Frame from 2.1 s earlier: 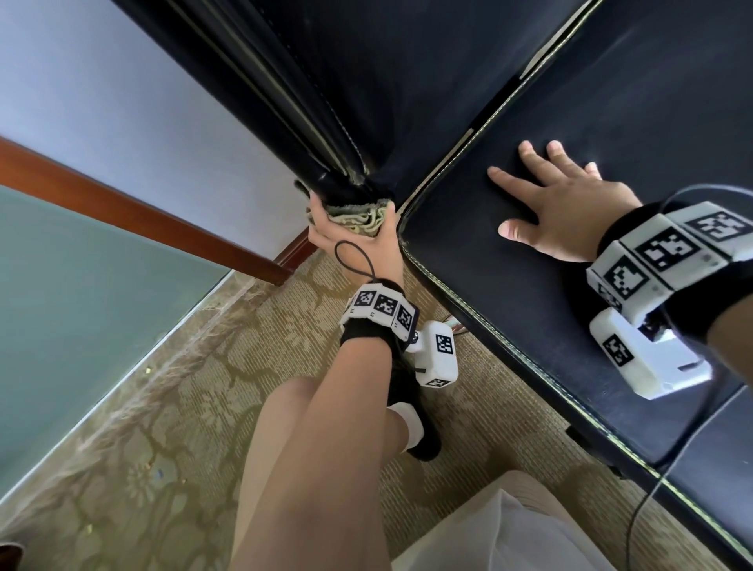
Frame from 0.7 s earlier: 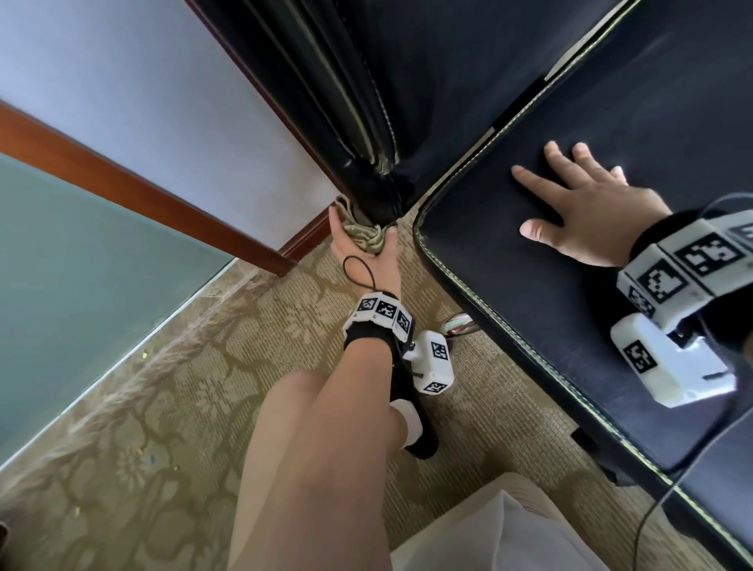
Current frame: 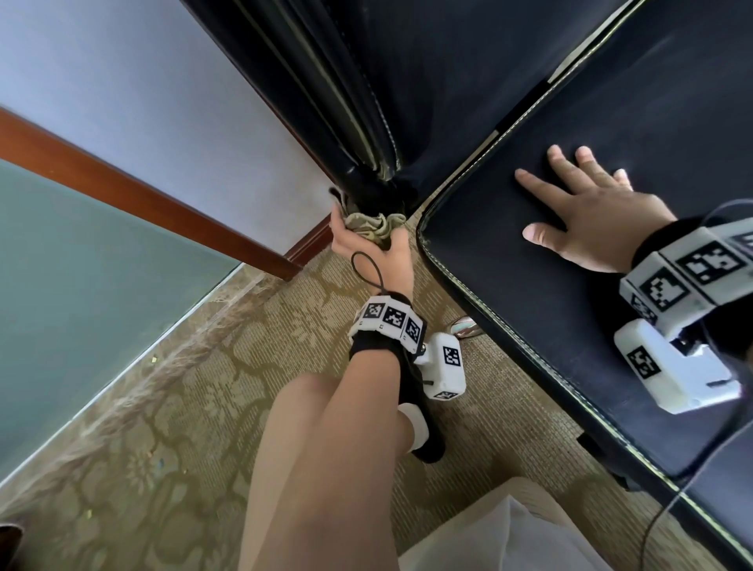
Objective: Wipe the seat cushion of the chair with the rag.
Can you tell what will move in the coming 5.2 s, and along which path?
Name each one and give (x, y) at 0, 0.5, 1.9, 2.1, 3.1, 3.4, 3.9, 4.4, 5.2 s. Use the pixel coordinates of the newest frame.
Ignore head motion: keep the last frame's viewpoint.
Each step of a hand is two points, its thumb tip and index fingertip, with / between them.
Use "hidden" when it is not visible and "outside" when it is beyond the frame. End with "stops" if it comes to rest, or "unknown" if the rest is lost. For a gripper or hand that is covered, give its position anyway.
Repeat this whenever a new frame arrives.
olive green rag: (372, 224) (376, 220) (322, 172) (343, 178) (360, 192) (358, 185) (348, 185) (342, 189) (316, 201)
left hand: (397, 228)/(338, 208) (403, 217)/(350, 201) (364, 169)/(274, 165) (370, 184)/(306, 158) (399, 190)/(313, 193) (391, 173)/(322, 175) (378, 185)/(309, 173) (370, 191)/(289, 186) (355, 193)/(276, 185)
right hand: (521, 221)/(518, 165) (522, 222)/(519, 166) (522, 221)/(519, 165) (520, 221)/(517, 166) (520, 220)/(520, 165) (519, 220)/(518, 166) (520, 219)/(519, 165) (521, 219)/(520, 164) (533, 236)/(529, 173)

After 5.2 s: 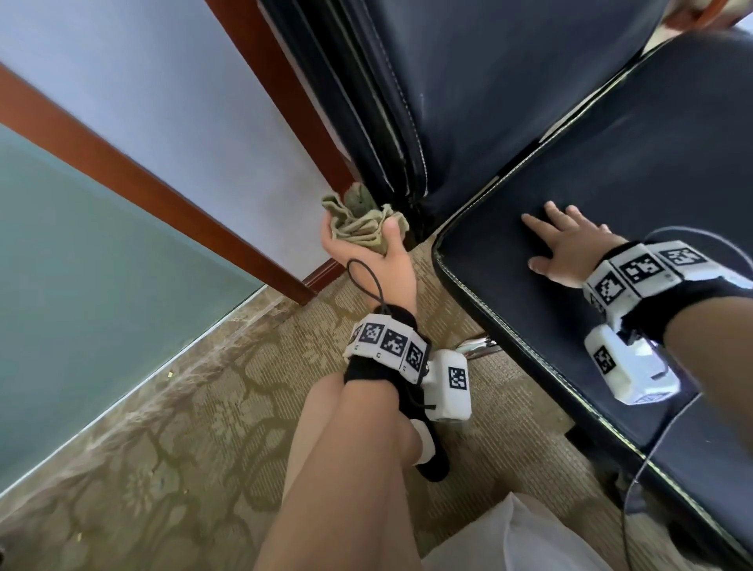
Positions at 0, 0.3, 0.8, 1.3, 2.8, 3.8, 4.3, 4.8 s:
olive green rag: (362, 221) (326, 133) (367, 183) (330, 251) (312, 262) (354, 293) (368, 302) (369, 312)
black leather swivel chair: (544, 155) (544, 155) (534, 158) (521, 193) (519, 205) stops
left hand: (393, 216)/(333, 208) (351, 124)/(302, 115) (382, 174)/(357, 167) (356, 236)/(296, 236) (341, 258)/(258, 242) (389, 282)/(318, 266) (394, 288)/(321, 258) (388, 310)/(298, 292)
right hand: (527, 257)/(523, 210) (529, 258)/(523, 213) (531, 257)/(523, 214) (546, 294)/(531, 253) (540, 316)/(534, 267) stops

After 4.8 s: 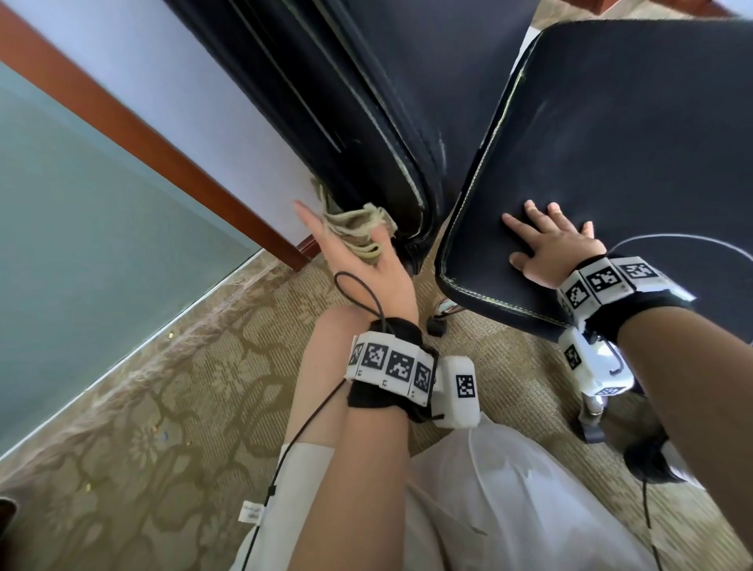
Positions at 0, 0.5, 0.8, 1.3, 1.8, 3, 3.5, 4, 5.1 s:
olive green rag: (355, 226) (365, 225) (378, 245) (376, 242) (380, 240) (328, 182) (296, 125) (290, 206) (287, 283)
left hand: (371, 223)/(295, 209) (388, 217)/(332, 187) (397, 237)/(345, 222) (396, 228)/(324, 226) (406, 238)/(335, 214) (355, 167)/(290, 156) (310, 133)/(213, 84) (247, 152)/(249, 152) (218, 198)/(256, 179)
right hand: (511, 251)/(504, 213) (511, 251)/(507, 212) (510, 251)/(506, 213) (514, 254)/(508, 215) (514, 253)/(507, 214) (514, 253)/(508, 216) (517, 255)/(509, 216) (335, 186)/(387, 218) (330, 339)/(339, 284)

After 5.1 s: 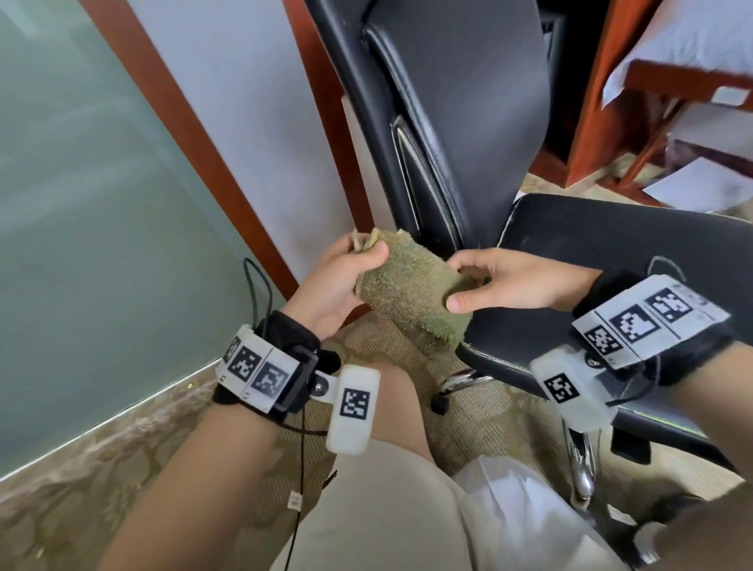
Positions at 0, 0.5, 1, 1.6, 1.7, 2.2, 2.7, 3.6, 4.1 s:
olive green rag: (412, 288) (418, 308) (412, 289) (432, 250) (459, 225) (416, 160) (424, 156) (429, 175) (426, 157)
black leather swivel chair: (504, 245) (504, 245) (504, 245) (504, 245) (504, 245) (497, 213) (497, 210) (502, 219) (499, 218)
left hand: (391, 246)/(398, 243) (384, 282)/(397, 286) (409, 270)/(404, 273) (425, 237)/(423, 217) (400, 186)/(391, 166) (366, 89)/outside (380, 85)/outside (374, 124)/(374, 82) (390, 129)/(380, 80)
right hand: (440, 307)/(436, 293) (436, 311)/(436, 297) (405, 273)/(387, 266) (438, 224)/(432, 219) (464, 202)/(457, 192) (432, 159)/(425, 153) (402, 188)/(454, 126) (408, 201)/(414, 170) (409, 178)/(417, 147)

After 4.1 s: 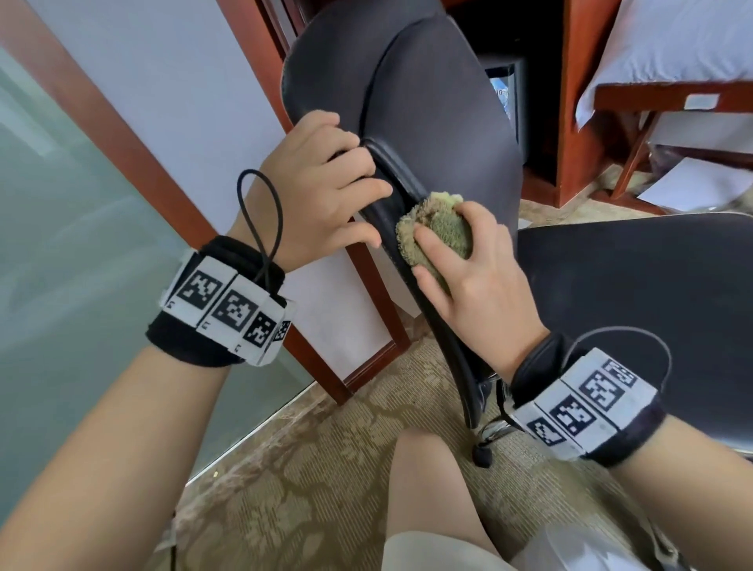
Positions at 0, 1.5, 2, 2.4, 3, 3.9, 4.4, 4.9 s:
olive green rag: (433, 235) (454, 306) (437, 270) (450, 334) (437, 304) (432, 270) (436, 286) (434, 296)
black leather swivel chair: (515, 276) (526, 293) (528, 287) (531, 284) (529, 279) (535, 263) stops
left hand: (392, 216)/(375, 173) (390, 211)/(376, 173) (387, 200)/(372, 176) (339, 215)/(381, 202) (367, 189)/(382, 189) (380, 168)/(320, 88) (379, 184)/(317, 102) (366, 180)/(297, 106)
right hand: (419, 259)/(421, 226) (442, 306)/(442, 286) (425, 276)/(427, 251) (441, 332)/(440, 310) (428, 304)/(427, 282) (426, 273)/(423, 244) (432, 281)/(424, 260) (422, 297)/(420, 284)

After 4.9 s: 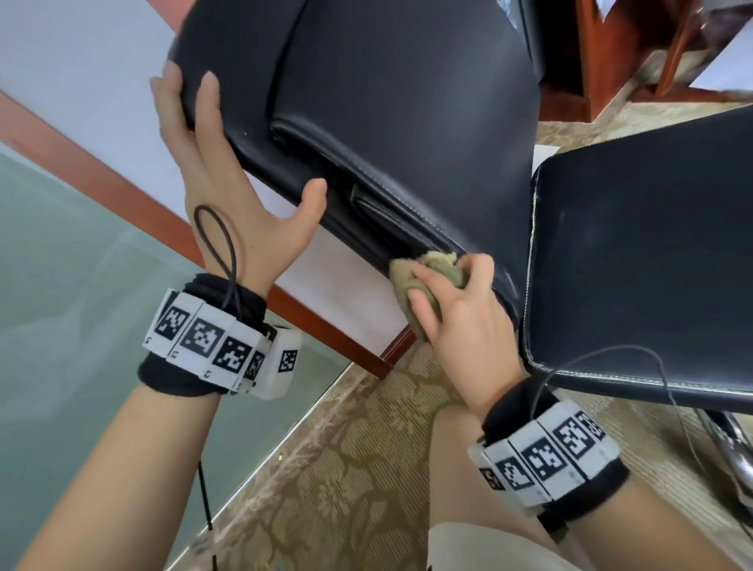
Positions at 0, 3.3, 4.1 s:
olive green rag: (424, 285) (477, 328) (392, 240)
black leather swivel chair: (534, 233) (528, 259) (498, 244)
left hand: (311, 169)/(205, 101) (398, 201)/(306, 147) (269, 181)/(208, 112)
right hand: (407, 290)/(408, 271) (466, 348)/(466, 319) (381, 239)/(374, 218)

